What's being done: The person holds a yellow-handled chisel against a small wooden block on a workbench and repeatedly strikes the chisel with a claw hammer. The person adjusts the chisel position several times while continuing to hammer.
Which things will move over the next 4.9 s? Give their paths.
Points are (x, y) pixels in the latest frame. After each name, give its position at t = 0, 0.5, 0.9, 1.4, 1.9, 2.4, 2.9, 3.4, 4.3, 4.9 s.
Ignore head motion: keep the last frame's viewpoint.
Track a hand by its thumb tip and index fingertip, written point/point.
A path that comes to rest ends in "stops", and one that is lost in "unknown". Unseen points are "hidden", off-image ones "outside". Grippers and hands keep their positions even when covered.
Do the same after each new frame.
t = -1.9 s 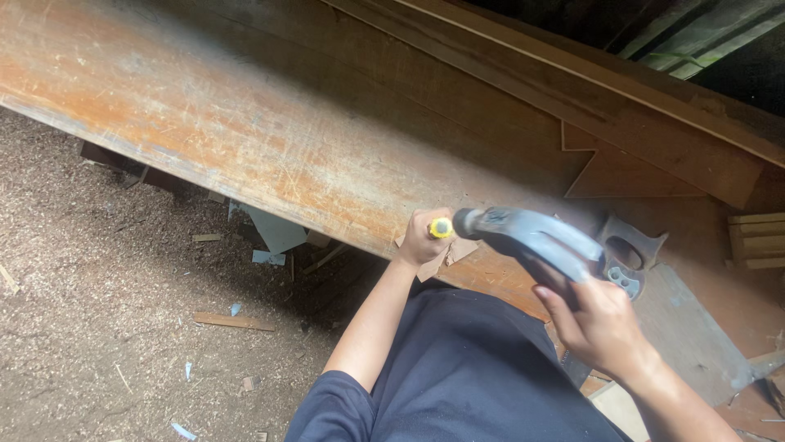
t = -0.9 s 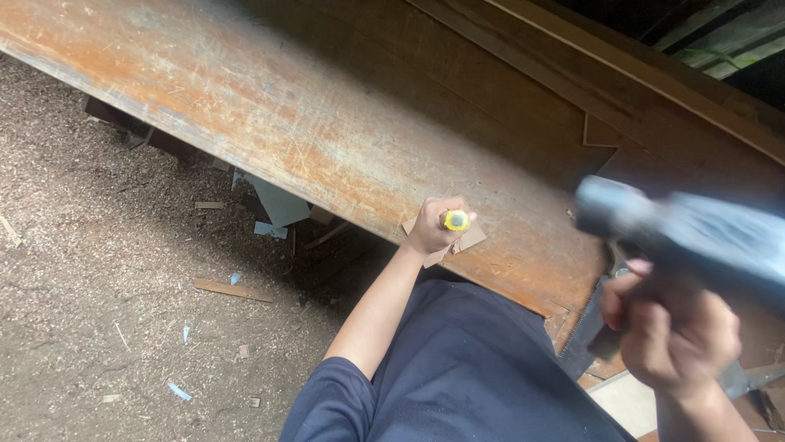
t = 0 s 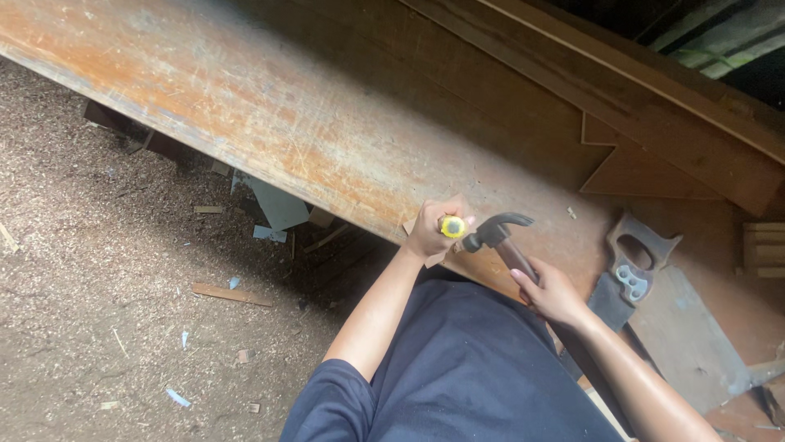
yellow-handled chisel: (450, 228) (365, 203) (380, 207) (404, 205) (422, 211) (433, 206) (440, 210) (448, 210) (452, 211) (445, 211)
claw hammer: (515, 260) (500, 261) (498, 261) (501, 262) (502, 261) (553, 227) (531, 243) (607, 270) (594, 247) (537, 247)
left hand: (473, 218)/(456, 226) (373, 188)/(364, 205) (400, 196)/(391, 208) (434, 205)/(421, 216) (451, 212)/(435, 222) (458, 209)/(443, 219) (459, 216)/(453, 216) (464, 217)/(458, 218) stops
right hand: (513, 273)/(512, 267) (498, 275)/(496, 277) (499, 273)/(495, 265) (502, 274)/(498, 271) (502, 274)/(499, 276) (544, 257)/(563, 237) (532, 268)/(548, 254) (596, 295)/(601, 266) (581, 270)/(583, 246) (540, 280)/(542, 246)

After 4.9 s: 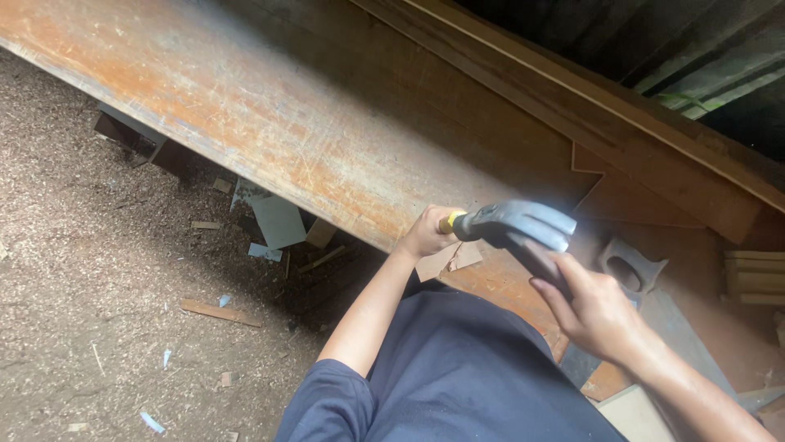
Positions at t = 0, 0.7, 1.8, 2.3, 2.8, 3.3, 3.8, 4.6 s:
yellow-handled chisel: (448, 223) (450, 225) (445, 219) (438, 225) (348, 205) (442, 215) stops
claw hammer: (537, 255) (671, 304) (535, 256) (503, 272) (494, 275) stops
left hand: (465, 231)/(461, 227) (464, 232)/(460, 229) (463, 226)/(453, 226) (460, 226)/(443, 231) (352, 187)/(346, 200) (465, 219)/(451, 229) (472, 224)/(458, 235) (472, 221)/(461, 231)
right hand: (541, 286)/(542, 255) (598, 306)/(590, 277) (533, 282)/(543, 262) (502, 285)/(502, 281) (494, 284)/(491, 281) stops

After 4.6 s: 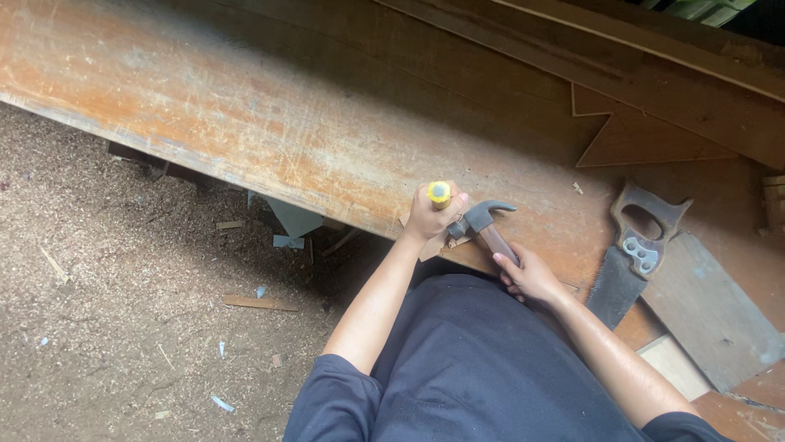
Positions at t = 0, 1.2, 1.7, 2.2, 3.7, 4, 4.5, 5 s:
yellow-handled chisel: (438, 198) (455, 204) (452, 209) (459, 208) (452, 211) (458, 209) (461, 210) (455, 204)
claw hammer: (497, 243) (546, 231) (533, 238) (564, 227) (548, 227) (551, 227) (656, 299) (548, 230)
left hand: (465, 197)/(455, 208) (474, 209)/(472, 204) (477, 212)/(476, 204) (475, 214)/(472, 212) (470, 216)/(469, 209) (473, 218)/(471, 211) (475, 216)/(469, 212) (471, 211)/(464, 212)
right hand: (495, 259)/(493, 251) (542, 259)/(554, 238) (540, 264)/(550, 240) (565, 256)/(572, 222) (546, 252)/(551, 218) (547, 251)/(554, 225) (662, 305)/(643, 293) (535, 242)/(545, 241)

